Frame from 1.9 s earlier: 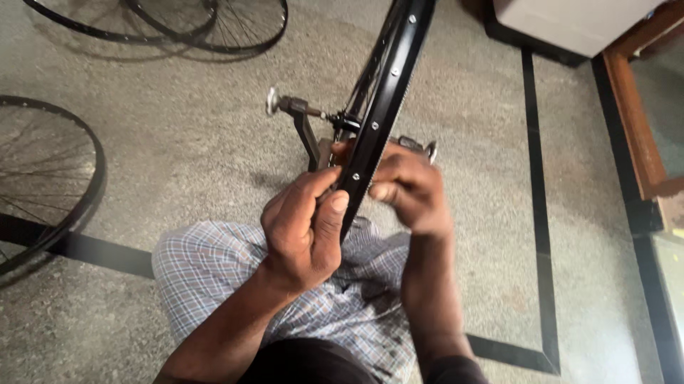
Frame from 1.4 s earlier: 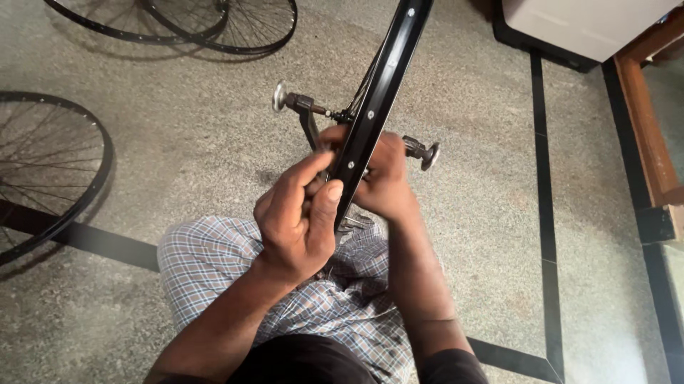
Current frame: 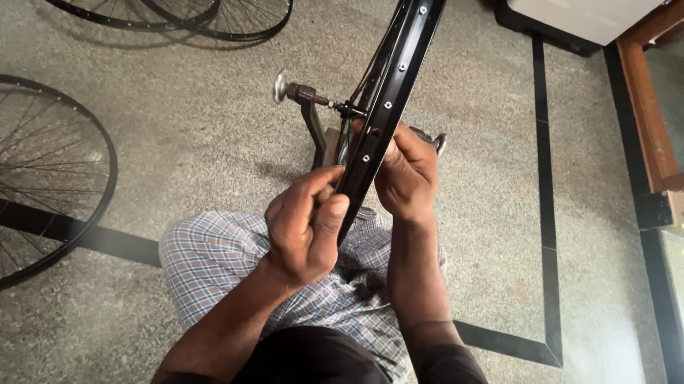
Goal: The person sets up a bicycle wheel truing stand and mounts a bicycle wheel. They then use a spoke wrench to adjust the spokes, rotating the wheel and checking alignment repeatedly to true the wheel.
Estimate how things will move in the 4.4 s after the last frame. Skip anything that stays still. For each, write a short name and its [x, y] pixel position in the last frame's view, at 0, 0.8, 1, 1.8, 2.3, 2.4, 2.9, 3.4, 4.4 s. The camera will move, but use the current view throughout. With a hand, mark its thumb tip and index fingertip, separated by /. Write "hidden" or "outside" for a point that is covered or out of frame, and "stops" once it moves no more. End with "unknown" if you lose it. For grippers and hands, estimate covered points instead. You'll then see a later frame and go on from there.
black spoked bicycle wheel: [386, 107] [384, 114] [384, 114] [377, 125] [373, 124] [378, 122] [376, 124] [380, 118] [362, 118]
small round metal spoke wrench: hidden hidden hidden [372, 192] [386, 145] [384, 154] [372, 192] [367, 188] [357, 179]
left hand: [338, 198]/[339, 171] [342, 206]/[332, 178] [342, 210]/[335, 188] [334, 215]/[328, 194] [338, 223]/[334, 204] [339, 221]/[336, 207] [350, 193]/[340, 162] [330, 185]/[332, 156] [298, 186]/[300, 162]
right hand: [388, 156]/[372, 135] [340, 163]/[369, 138] [334, 174]/[339, 154] [368, 198]/[373, 187] [349, 142]/[346, 131] [369, 143]/[366, 126] [369, 180]/[364, 166] [345, 180]/[361, 159] [344, 213]/[339, 166]

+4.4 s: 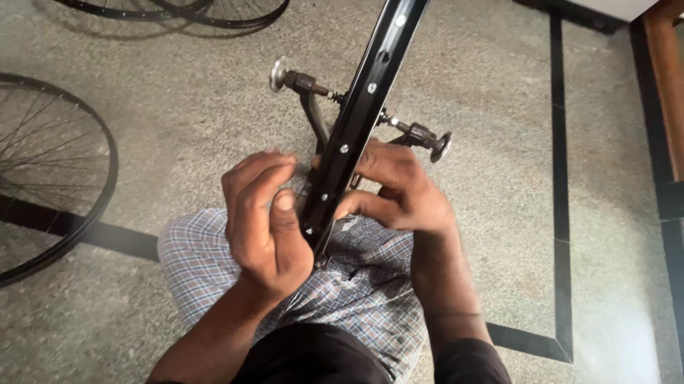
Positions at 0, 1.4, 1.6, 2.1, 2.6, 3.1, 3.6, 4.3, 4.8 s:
black spoked bicycle wheel: [360, 115] [383, 186] [370, 190] [360, 190] [366, 196] [353, 195] [349, 190] [335, 196] [334, 198]
left hand: [286, 193]/[289, 166] [281, 205]/[286, 212] [278, 209]/[279, 213] [299, 229]/[297, 226] [304, 247]/[308, 228] [310, 248]/[315, 232] [306, 280]/[302, 254] [308, 264]/[309, 250] [308, 259]/[313, 246]
right hand: [340, 218]/[334, 168] [382, 219]/[375, 212] [372, 222]/[365, 216] [350, 219]/[353, 212] [347, 216]/[342, 205] [345, 223]/[348, 221] [348, 216]/[348, 215] [347, 216]/[349, 207] [345, 216]/[348, 208]

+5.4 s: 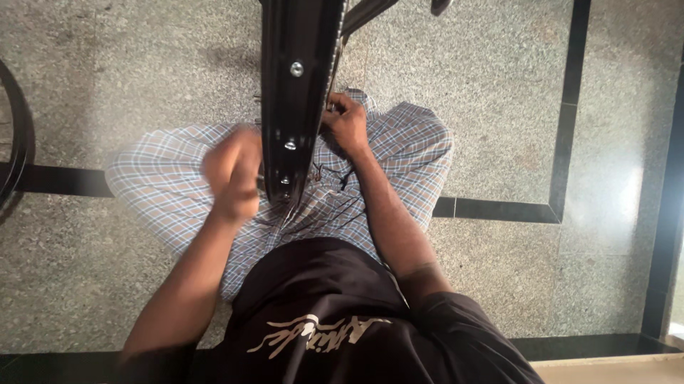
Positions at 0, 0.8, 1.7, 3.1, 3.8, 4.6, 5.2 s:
black spoked bicycle wheel: [296, 91] [277, 95] [304, 103] [274, 104] [291, 97] [288, 89] [288, 100]
left hand: [266, 154]/[273, 149] [298, 108]/[307, 92] [296, 109]/[296, 127] [293, 112]/[302, 87] [301, 154]/[313, 143] [311, 122]/[307, 107] [304, 120]/[315, 94]
right hand: [322, 111]/[324, 98] [314, 112]/[324, 95] [324, 109]/[324, 97] [303, 129]/[301, 126] [296, 177]/[300, 166] [308, 132]/[305, 121] [329, 116]/[322, 99]

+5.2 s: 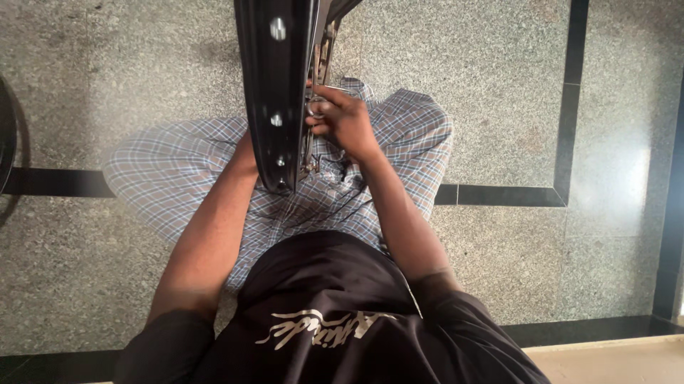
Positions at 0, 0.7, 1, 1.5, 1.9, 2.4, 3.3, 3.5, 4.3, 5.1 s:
black spoked bicycle wheel: [280, 90] [289, 91] [292, 90] [295, 81] [275, 79] [276, 86] [289, 90] [287, 90] [284, 87] [280, 80]
small round metal spoke wrench: [316, 110] hidden hidden hidden hidden [333, 100] hidden hidden hidden hidden
left hand: [297, 109]/[307, 82] [297, 126]/[301, 124] [313, 123]/[305, 114] [279, 155]/[301, 137] [305, 106]/[308, 83] [299, 94]/[302, 71] [301, 127]/[301, 121] [303, 130]/[298, 117] [311, 129]/[306, 110] [313, 120]/[310, 98]
right hand: [324, 105]/[316, 88] [309, 123]/[304, 116] [312, 142]/[313, 138] [298, 201]/[303, 189] [306, 117]/[307, 100] [331, 111]/[330, 86] [309, 131]/[306, 126] [314, 133]/[309, 124] [302, 154]/[302, 143] [303, 154]/[303, 144]

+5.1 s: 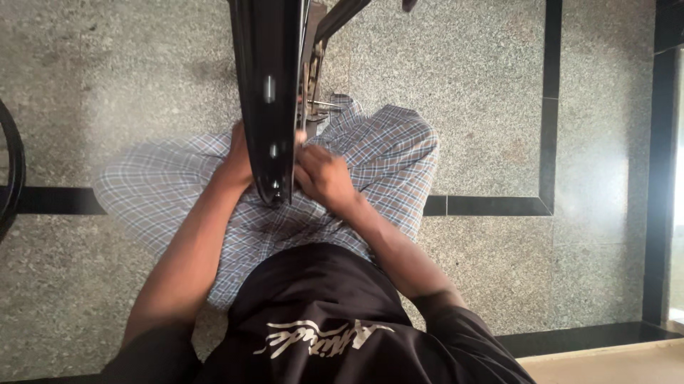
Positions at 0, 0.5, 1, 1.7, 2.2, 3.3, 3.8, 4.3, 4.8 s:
black spoked bicycle wheel: [271, 94] [279, 95] [261, 96] [271, 102] [265, 103] [289, 94] [279, 89] [266, 93] [280, 94]
small round metal spoke wrench: hidden hidden [314, 151] [313, 114] hidden hidden hidden hidden hidden
left hand: [304, 133]/[301, 111] [286, 161]/[291, 141] [291, 131]/[294, 114] [299, 96]/[299, 92] [295, 119]/[296, 97] [290, 157]/[290, 148] [288, 155]/[293, 146] [287, 106]/[294, 95] [296, 134]/[287, 127]
right hand: [294, 165]/[295, 156] [296, 188]/[297, 184] [313, 152]/[316, 141] [313, 117]/[311, 104] [289, 122]/[292, 118] [281, 205]/[300, 200] [284, 198]/[297, 191] [299, 178]/[297, 164] [294, 162]/[298, 156]

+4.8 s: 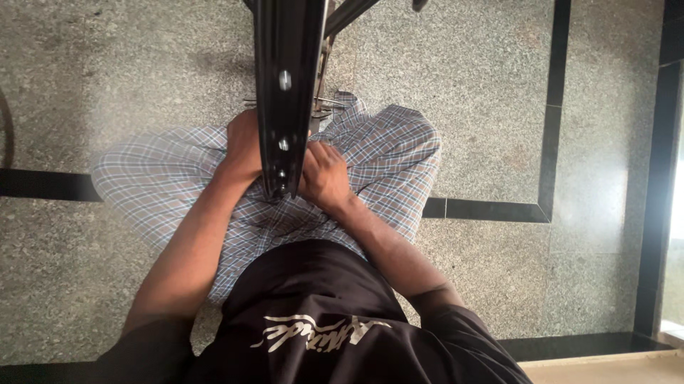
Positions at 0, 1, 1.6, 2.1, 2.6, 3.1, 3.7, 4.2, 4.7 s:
black spoked bicycle wheel: [285, 92] [275, 93] [278, 97] [290, 95] [291, 90] [294, 90] [287, 90] [298, 94] [305, 91]
left hand: [300, 133]/[291, 125] [302, 118]/[294, 102] [302, 113]/[299, 104] [298, 133]/[290, 122] [277, 145]/[287, 141] [285, 160]/[300, 143] [293, 101]/[289, 90] [290, 146]/[293, 139] [298, 139]/[291, 117]
right hand: [297, 160]/[301, 155] [302, 140]/[298, 131] [301, 117]/[297, 110] [306, 144]/[304, 134] [293, 182]/[301, 181] [291, 183]/[292, 181] [306, 162]/[304, 156] [286, 178]/[293, 169] [287, 176]/[292, 166]

